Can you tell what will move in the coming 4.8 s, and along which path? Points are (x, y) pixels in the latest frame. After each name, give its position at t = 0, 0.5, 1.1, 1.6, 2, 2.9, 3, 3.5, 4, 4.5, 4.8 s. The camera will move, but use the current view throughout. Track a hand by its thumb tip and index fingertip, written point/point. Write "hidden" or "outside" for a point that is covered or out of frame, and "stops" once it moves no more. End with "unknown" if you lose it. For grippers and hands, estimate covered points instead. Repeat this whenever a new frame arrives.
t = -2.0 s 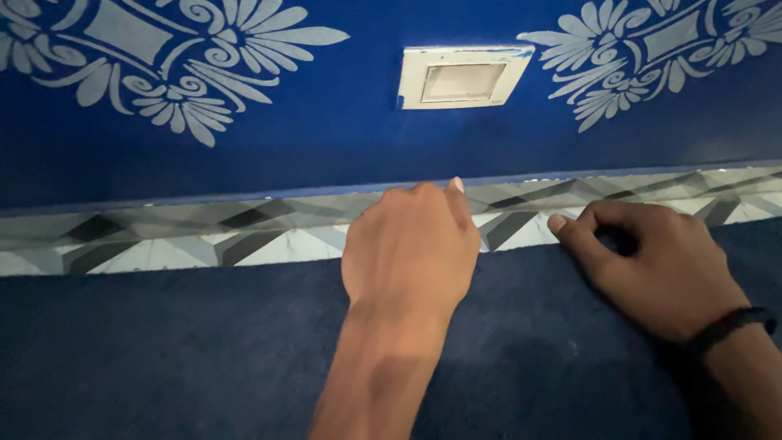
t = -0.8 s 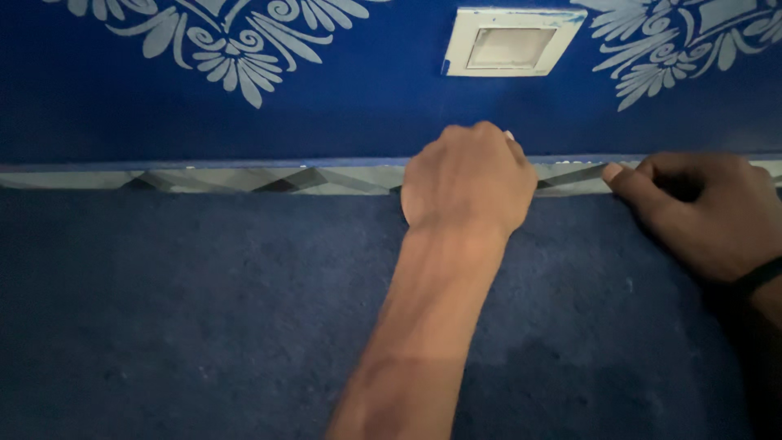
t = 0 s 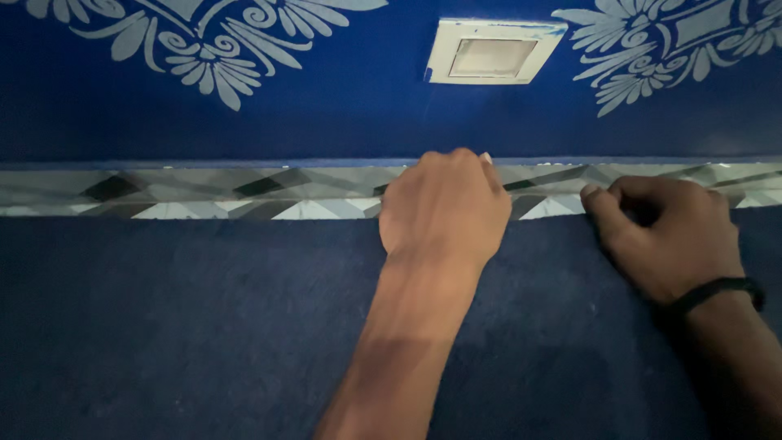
dark blue carpet mat: (324, 330) (331, 314) (331, 309) (338, 317) (297, 334) (73, 414) (63, 428) outside outside outside outside
left hand: (486, 154)/(473, 196) (487, 159)/(468, 201) (485, 161)/(470, 206) (489, 170)/(474, 213) (488, 242)/(472, 242) (486, 242)/(472, 244) (491, 243)/(478, 241) (461, 221)/(464, 228) (475, 236)/(468, 228) (443, 235)/(441, 231) (417, 229)/(409, 237)
right hand: (591, 191)/(607, 216) (589, 195)/(604, 223) (591, 198)/(603, 228) (540, 212)/(555, 227) (496, 242)/(470, 224) (487, 261)/(448, 226) (483, 248)/(450, 216) (453, 217)/(434, 197) (438, 237)/(428, 219) (451, 217)/(430, 187) (427, 247)/(418, 201)

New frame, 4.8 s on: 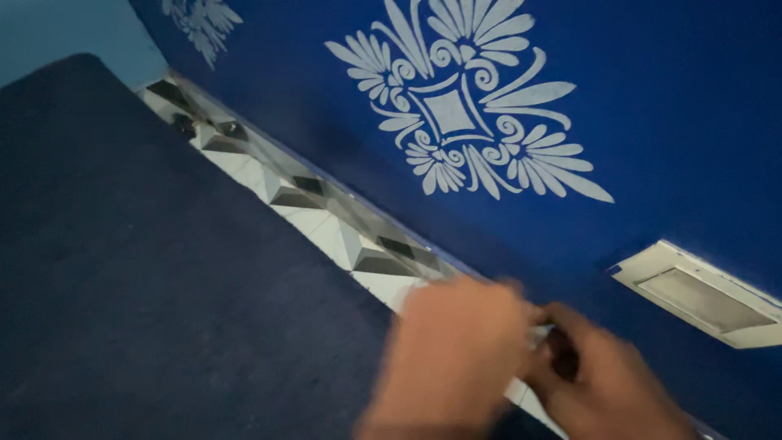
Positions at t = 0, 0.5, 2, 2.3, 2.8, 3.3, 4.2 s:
dark blue carpet mat: (159, 287) (185, 295) (212, 307) stops
left hand: (515, 331)/(504, 333) (450, 264)/(434, 270) (446, 261)/(429, 264) (442, 263)/(425, 268) (441, 258)/(427, 270) stops
right hand: (516, 352)/(528, 307) (452, 405)/(476, 407) (479, 414)/(502, 433) (465, 405)/(487, 431) (448, 365)/(451, 341) (425, 381)/(418, 337) (425, 380)/(452, 358)

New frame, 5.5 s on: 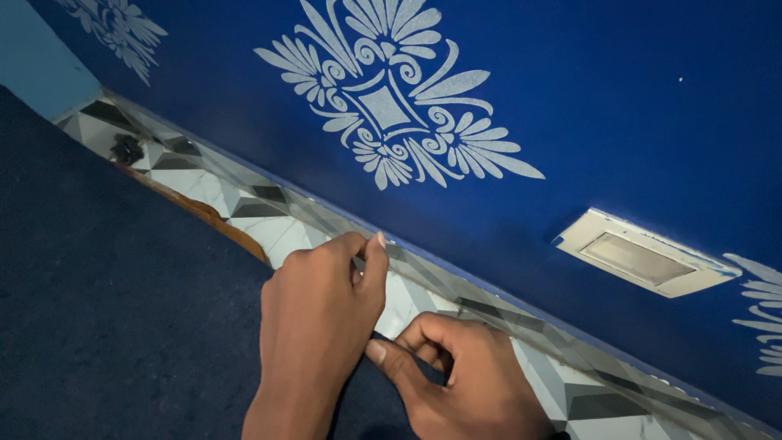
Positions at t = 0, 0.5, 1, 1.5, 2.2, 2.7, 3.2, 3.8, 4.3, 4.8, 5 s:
left hand: (382, 239)/(368, 258) (381, 236)/(371, 258) (383, 231)/(370, 259) (336, 231)/(324, 244) (350, 237)/(340, 235) (349, 236)/(340, 235) (349, 237)/(340, 235) (353, 237)/(343, 232) (356, 235)/(347, 231) stops
right hand: (373, 355)/(396, 385) (377, 370)/(412, 392) (378, 368)/(393, 374) (395, 324)/(408, 321) (370, 357)/(404, 369) (367, 351)/(394, 317) (369, 349)/(392, 359) (372, 355)/(388, 359) (373, 355)/(387, 360) (372, 357)/(390, 364) (368, 355)/(388, 358)

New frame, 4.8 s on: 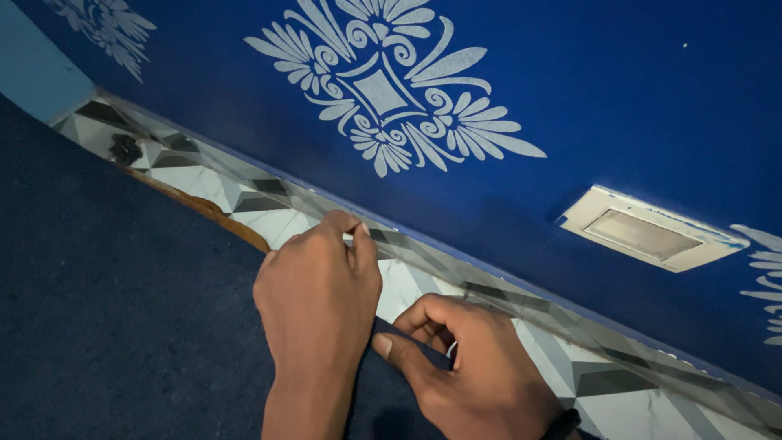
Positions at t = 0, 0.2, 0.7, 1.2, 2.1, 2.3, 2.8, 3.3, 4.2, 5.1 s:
dark blue carpet mat: (134, 306) (138, 302) (152, 304) (149, 307) (157, 306) (154, 308) (149, 315) (149, 319) (177, 316) (174, 320)
right hand: (380, 351)/(399, 358) (376, 349)/(396, 351) (380, 371)/(395, 350) (395, 363)/(425, 370) (391, 330)/(398, 334) (390, 311)/(410, 325) (376, 339)/(409, 331) (390, 333)/(416, 366) (373, 351)/(407, 351) (384, 333)/(404, 359)

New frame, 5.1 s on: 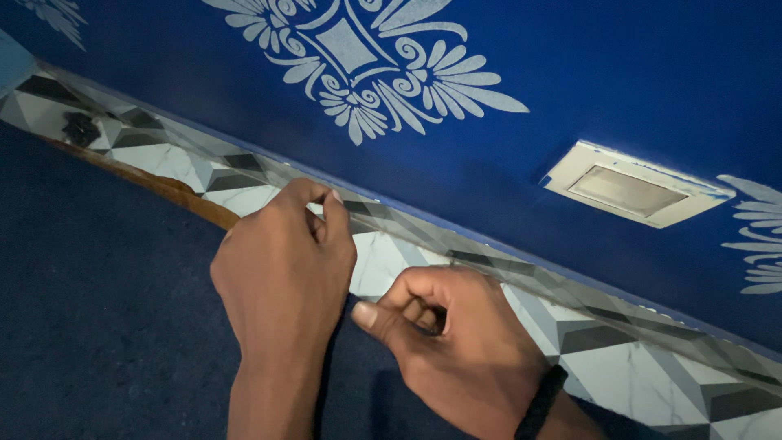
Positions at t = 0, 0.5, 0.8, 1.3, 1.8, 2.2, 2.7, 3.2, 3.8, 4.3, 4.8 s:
dark blue carpet mat: (128, 312) (125, 309) (124, 306) (116, 302) (114, 301) (119, 296) (115, 296) (116, 297) stops
left hand: (331, 202)/(320, 204) (327, 202)/(320, 205) (336, 200)/(325, 202) (337, 199)/(329, 195) (334, 198)/(326, 200) (335, 200)/(330, 203) (338, 197)/(326, 195) (335, 195)/(327, 191) (338, 195)/(330, 190) (338, 195)/(330, 191) (342, 186)/(333, 183)
right hand: (361, 317)/(384, 344) (390, 264)/(406, 269) (371, 310)/(400, 335) (347, 332)/(409, 364) (340, 327)/(395, 363) (374, 285)/(402, 306) (368, 306)/(384, 317) (391, 304)/(393, 325) (388, 306)/(403, 327) (383, 290)/(387, 302) (367, 316)/(387, 325)

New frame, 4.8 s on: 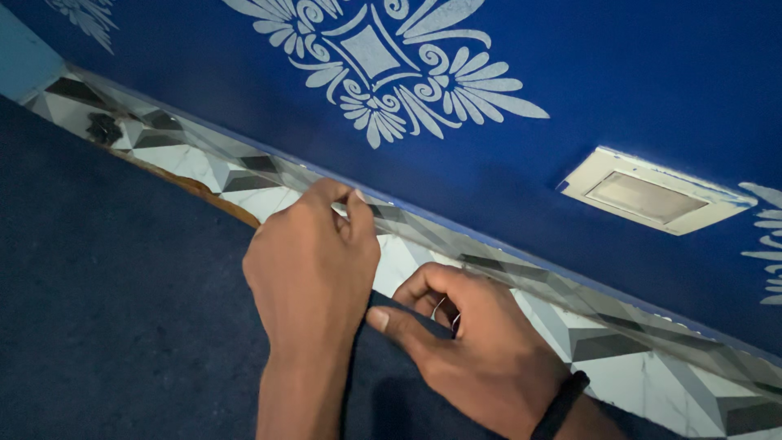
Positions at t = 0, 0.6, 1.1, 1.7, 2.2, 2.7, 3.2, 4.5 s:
dark blue carpet mat: (141, 306) (134, 314) (157, 318) (133, 328) (87, 345) (58, 348) (53, 350) (93, 324)
left hand: (354, 196)/(344, 193) (373, 232)/(346, 261) (331, 228)/(308, 263) (301, 223)/(288, 240) (216, 204)/(209, 206) (198, 203)/(171, 191) (262, 224)/(264, 243) (270, 216)/(272, 235)
right hand: (379, 323)/(397, 332) (379, 351)/(432, 365) (407, 359)/(429, 378) (397, 418)/(405, 368) (391, 359)/(418, 337) (365, 352)/(370, 298) (359, 368)/(413, 379) (396, 386)/(438, 391)

